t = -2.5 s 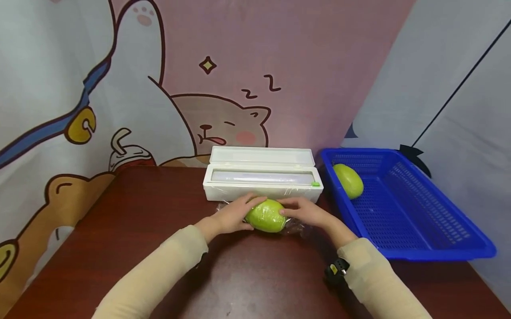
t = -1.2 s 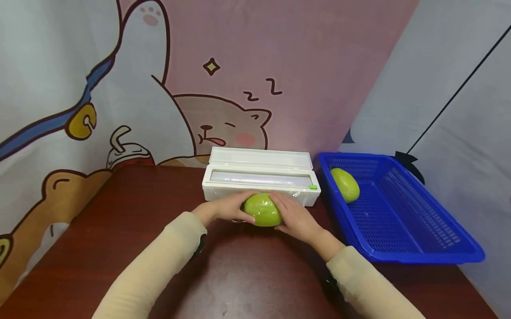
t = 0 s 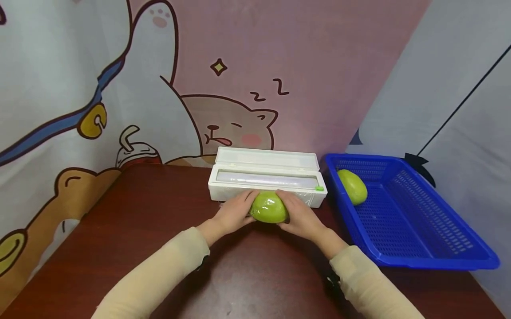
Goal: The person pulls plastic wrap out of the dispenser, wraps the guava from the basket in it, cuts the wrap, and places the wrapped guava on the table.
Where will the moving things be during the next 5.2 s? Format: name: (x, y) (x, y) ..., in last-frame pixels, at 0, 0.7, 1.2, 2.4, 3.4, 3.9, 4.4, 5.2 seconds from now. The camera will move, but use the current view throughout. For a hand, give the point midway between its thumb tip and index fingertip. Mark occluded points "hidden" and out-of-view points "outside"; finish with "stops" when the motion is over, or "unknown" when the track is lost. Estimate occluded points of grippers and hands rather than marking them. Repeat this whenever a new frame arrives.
right hand: (282, 209) (286, 206) (287, 206) (288, 207) (293, 210) (291, 210) (291, 211) (290, 204)

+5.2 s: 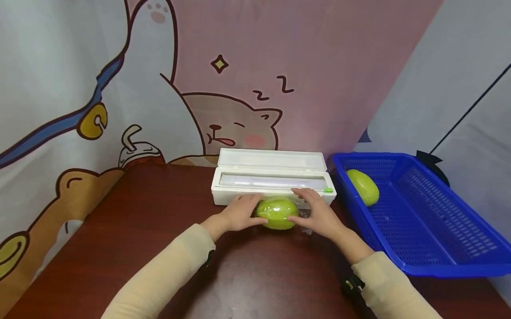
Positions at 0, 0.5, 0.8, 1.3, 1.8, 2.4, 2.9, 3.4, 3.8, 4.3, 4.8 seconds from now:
green guava: (277, 214) (275, 214) (276, 215) (274, 216) (275, 215) (275, 216) (278, 218) (281, 216) (279, 214) (290, 218) (290, 218)
clear plastic wrap sheet: (279, 210) (275, 211) (275, 212) (274, 212) (276, 212) (276, 213) (286, 216) (289, 214) (287, 212) (308, 216) (308, 216)
left hand: (273, 210) (272, 211) (272, 209) (272, 208) (272, 207) (272, 206) (272, 212) (272, 212) (271, 212) (293, 191) (328, 187)
right hand: (295, 207) (291, 214) (292, 213) (292, 213) (293, 212) (296, 212) (324, 188) (329, 189) stops

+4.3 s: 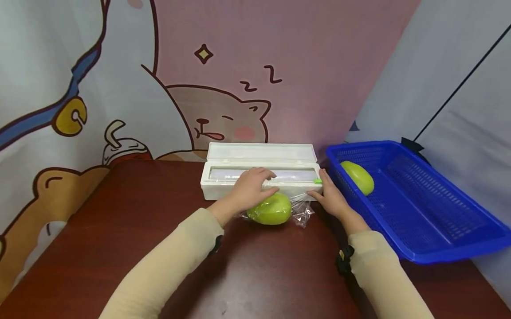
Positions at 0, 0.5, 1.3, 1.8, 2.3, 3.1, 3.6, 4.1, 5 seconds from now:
small green slide cutter: (318, 181) (318, 181) (318, 182) (317, 181) (315, 182) (296, 182) (283, 181) (276, 182) (269, 182)
left hand: (284, 184) (318, 178) (322, 183) (320, 183) (318, 183) (300, 183) (288, 183) (281, 183) (275, 183)

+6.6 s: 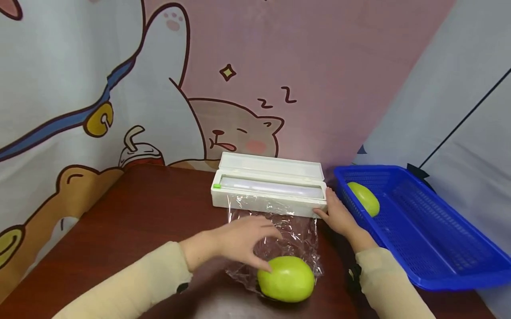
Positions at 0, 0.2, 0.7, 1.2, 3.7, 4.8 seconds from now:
green guava: (286, 279) (290, 270) (289, 270) (288, 265) (275, 242) (281, 242)
clear plastic wrap sheet: (277, 244) (277, 244) (277, 244) (282, 236) (268, 252) (274, 257)
left hand: (281, 253) (293, 276) (295, 269) (295, 256) (256, 201) (279, 237)
right hand: (327, 198) (327, 199) (326, 198) (325, 206) (282, 240) (302, 286)

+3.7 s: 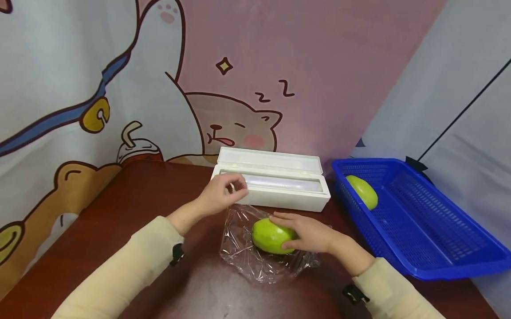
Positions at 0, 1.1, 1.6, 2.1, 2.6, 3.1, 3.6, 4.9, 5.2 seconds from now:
clear plastic wrap sheet: (264, 245) (271, 250) (277, 243) (277, 241) (275, 240) (278, 239) (280, 238) (266, 232) (264, 232)
left hand: (254, 196) (278, 231) (278, 232) (282, 239) (278, 234) (279, 226) (280, 219) (242, 222) (239, 225)
right hand: (281, 234) (300, 279) (313, 256) (311, 232) (308, 231) (308, 229) (309, 220) unknown

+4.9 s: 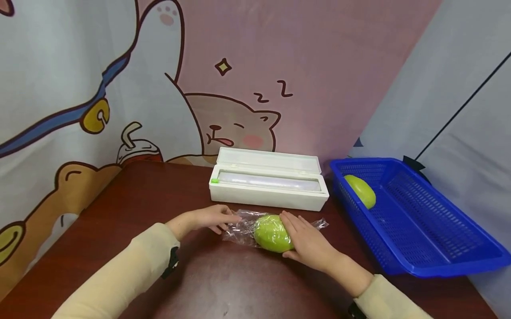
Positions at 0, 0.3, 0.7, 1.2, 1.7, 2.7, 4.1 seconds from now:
clear plastic wrap sheet: (264, 230) (263, 230) (268, 229) (271, 231) (276, 230) (293, 233) (277, 227)
left hand: (242, 221) (238, 224) (255, 218) (266, 223) (276, 224) (282, 228) (280, 227)

